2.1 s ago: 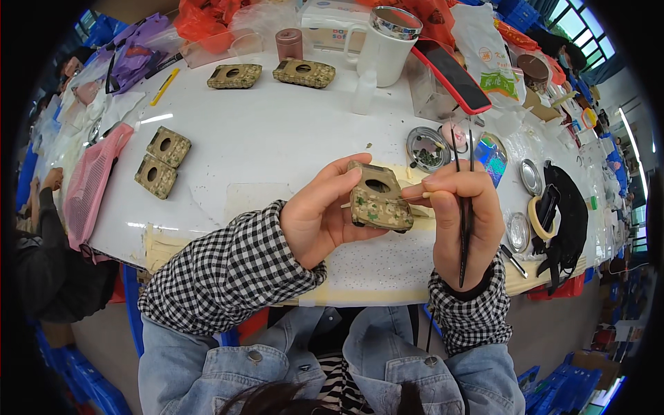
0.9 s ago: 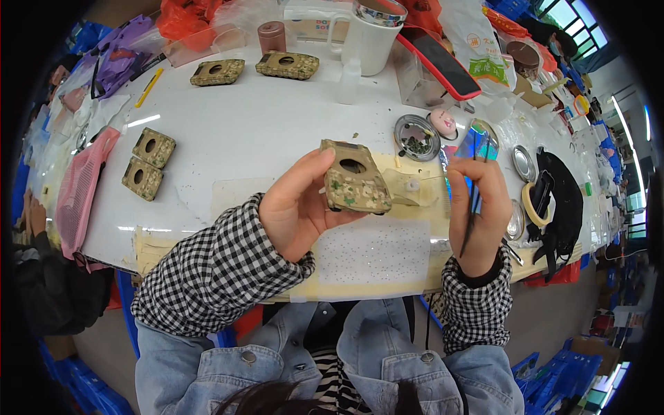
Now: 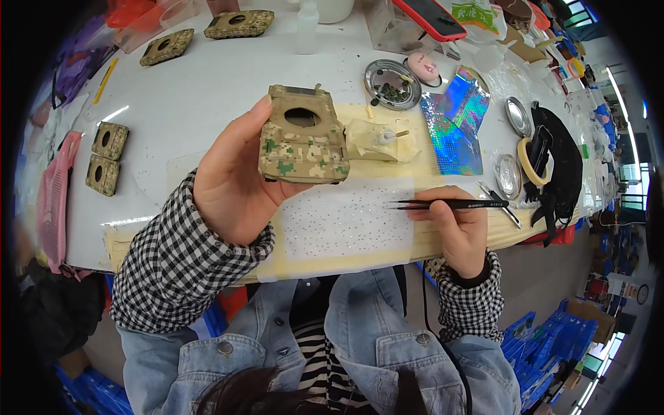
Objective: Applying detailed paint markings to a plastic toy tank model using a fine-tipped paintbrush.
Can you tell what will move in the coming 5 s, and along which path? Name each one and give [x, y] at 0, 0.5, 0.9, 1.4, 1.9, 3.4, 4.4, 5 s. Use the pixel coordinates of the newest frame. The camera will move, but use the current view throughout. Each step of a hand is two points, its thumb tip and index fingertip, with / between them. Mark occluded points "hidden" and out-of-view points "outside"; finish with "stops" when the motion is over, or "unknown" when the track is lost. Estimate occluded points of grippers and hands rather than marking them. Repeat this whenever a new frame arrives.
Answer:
camouflage toy tank hull: [303, 136] [303, 139] [304, 138] [305, 138] [307, 137] [318, 135] hidden hidden
black tweezers: [448, 204] [447, 198] [447, 198] [449, 197] [483, 182] [442, 143] stops
left hand: [250, 99]/[313, 97] [245, 101]/[310, 100] [246, 101]/[310, 99] [247, 101]/[310, 98] [257, 103]/[311, 95] [267, 103]/[315, 96] unknown
right hand: [432, 203]/[422, 194] [425, 197]/[416, 196] [425, 197]/[416, 196] [427, 196]/[416, 196] [476, 173]/[453, 174] [399, 142]/[380, 126] [403, 144]/[381, 125] [405, 142]/[388, 125]

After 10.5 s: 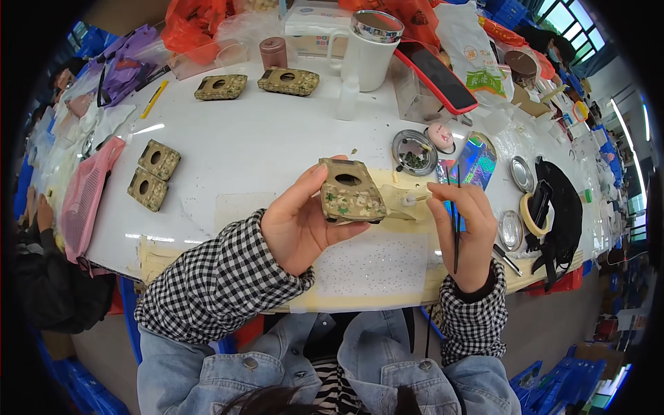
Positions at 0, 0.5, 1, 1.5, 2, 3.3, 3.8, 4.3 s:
black tweezers: [455, 216] [483, 219] [452, 210] [450, 211] [459, 215] [445, 244] stops
thin applicator pin with tan handle: [423, 197] [441, 193] [408, 198] [406, 199] [427, 193] [417, 201] stops
right hand: [435, 202]/[441, 188] [450, 198]/[459, 190] [423, 190]/[420, 188] [420, 190]/[419, 189] [438, 191]/[445, 188] [425, 248]/[424, 245] unknown

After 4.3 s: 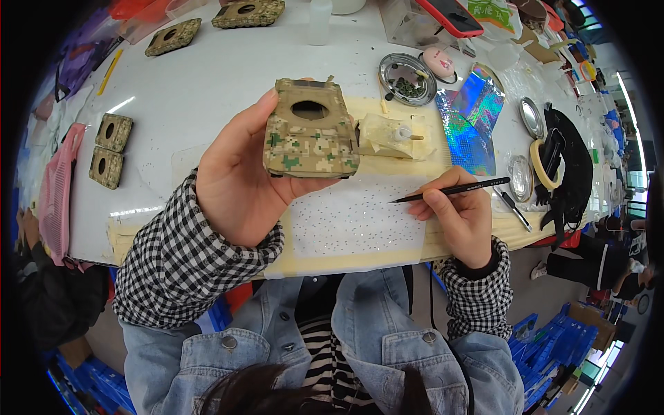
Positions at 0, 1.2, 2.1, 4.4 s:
black tweezers: [451, 190] [467, 129] stops
left hand: [258, 94]/[320, 87] [272, 95]/[328, 95] stops
right hand: [430, 189]/[429, 193] [420, 132]/[420, 115] [409, 133]/[414, 118] [419, 134]/[417, 118]

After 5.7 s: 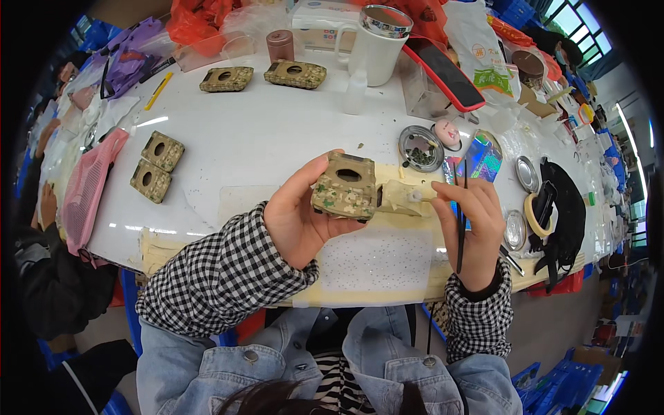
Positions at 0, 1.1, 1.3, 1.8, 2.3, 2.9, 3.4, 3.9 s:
camouflage toy tank hull: [345, 187] [351, 196] [352, 197] [351, 197] [335, 180] [333, 173] [336, 176] [336, 179]
black tweezers: [461, 215] [447, 201] [447, 202] [446, 202] [465, 206] [431, 265] [416, 255] [414, 255]
thin applicator pin with tan handle: [428, 196] [399, 191] [398, 190] [398, 191] [431, 192] [419, 193] stops
left hand: [317, 159]/[353, 156] [324, 165]/[359, 158] [324, 162]/[358, 160] [324, 166]/[358, 158] [309, 151]/[350, 151] [299, 143]/[344, 147] stops
right hand: [440, 202]/[445, 187] [417, 187]/[409, 182] [414, 188]/[409, 183] [417, 186]/[411, 183] [444, 187]/[452, 183] [404, 264]/[408, 237] [386, 259]/[382, 252] [386, 259]/[382, 252]

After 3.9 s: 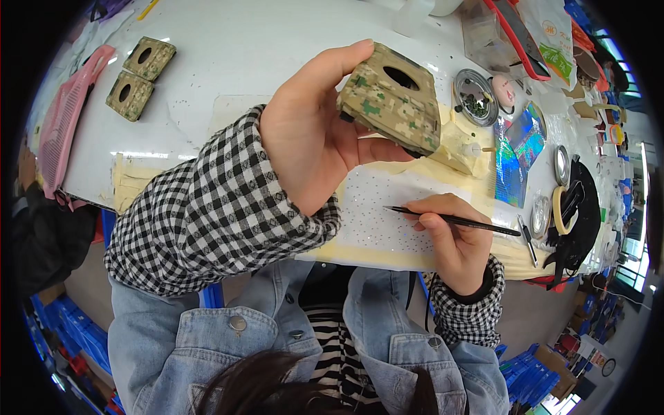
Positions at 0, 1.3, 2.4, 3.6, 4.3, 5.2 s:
camouflage toy tank hull: [391, 100] [392, 100] [392, 101] hidden [392, 104] [396, 124]
black tweezers: [453, 220] hidden hidden [452, 226] [482, 222] [496, 247]

